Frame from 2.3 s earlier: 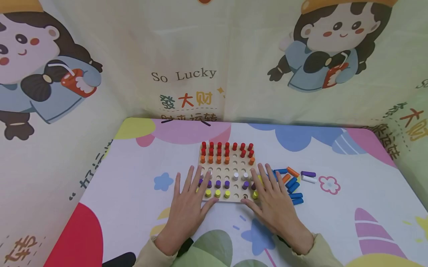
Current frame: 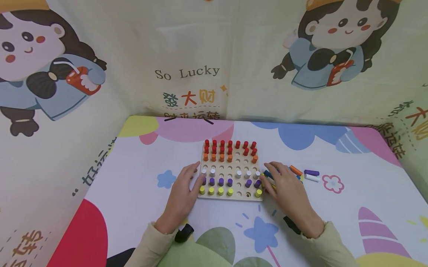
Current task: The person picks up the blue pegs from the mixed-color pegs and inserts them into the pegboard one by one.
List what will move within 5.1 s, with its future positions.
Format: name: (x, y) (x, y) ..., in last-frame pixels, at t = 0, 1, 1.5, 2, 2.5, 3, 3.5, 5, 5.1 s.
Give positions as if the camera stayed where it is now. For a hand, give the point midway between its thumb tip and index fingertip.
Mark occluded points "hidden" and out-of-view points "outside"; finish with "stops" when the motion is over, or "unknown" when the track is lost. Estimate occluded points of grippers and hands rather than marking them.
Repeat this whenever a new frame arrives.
blue wooden peg: (267, 174) (267, 174) (269, 173) (269, 173) (269, 172) (269, 172) (270, 168) (262, 162) (262, 161)

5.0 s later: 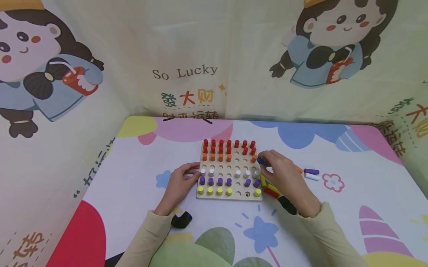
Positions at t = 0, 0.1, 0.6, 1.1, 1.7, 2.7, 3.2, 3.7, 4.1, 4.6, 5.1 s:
blue wooden peg: (261, 161) (261, 160) (254, 159) (248, 159) (242, 157) (233, 159) (227, 159) (219, 159) (215, 159) (212, 159) (208, 160)
right hand: (260, 166) (259, 166) (252, 165) (246, 165) (240, 162) (231, 163) (225, 162) (217, 163) (214, 163) (211, 163) (205, 165)

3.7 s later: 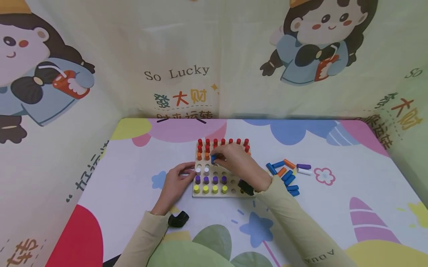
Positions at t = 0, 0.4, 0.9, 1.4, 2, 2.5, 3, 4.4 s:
blue wooden peg: (213, 158) (209, 158) (206, 158) (202, 160) (200, 161) stops
right hand: (211, 161) (208, 161) (205, 162) (200, 164) (197, 166) (196, 166) (196, 167) (206, 166)

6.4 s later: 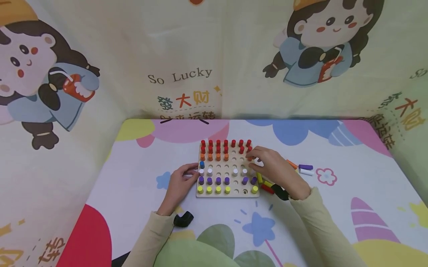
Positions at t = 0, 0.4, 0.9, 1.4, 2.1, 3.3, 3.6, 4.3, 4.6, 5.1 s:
blue wooden peg: (274, 169) (274, 169) (274, 169) (274, 169) (273, 167) (274, 165) (271, 164) (265, 161) (262, 160) (255, 158)
right hand: (248, 166) (252, 168) (261, 168) (267, 169) (269, 169) (270, 170) (268, 169) (262, 166) (259, 165) (253, 163)

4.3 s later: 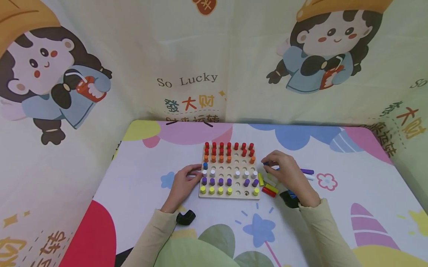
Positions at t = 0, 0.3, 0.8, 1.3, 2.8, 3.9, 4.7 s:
blue wooden peg: (267, 163) (264, 162) (257, 160) (252, 160) (233, 162) (224, 162) (217, 164)
right hand: (264, 168) (261, 167) (255, 165) (249, 164) (229, 166) (221, 165) (214, 165)

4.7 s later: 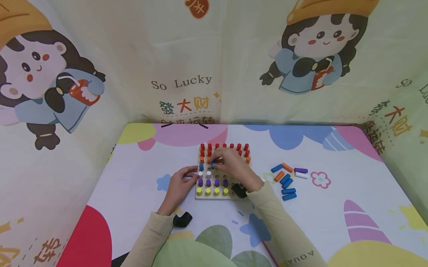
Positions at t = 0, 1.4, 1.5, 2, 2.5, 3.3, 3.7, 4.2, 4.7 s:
right hand: (210, 166) (205, 168) (206, 168) (206, 169) (209, 168) (214, 170) (219, 168) (228, 169) (236, 170)

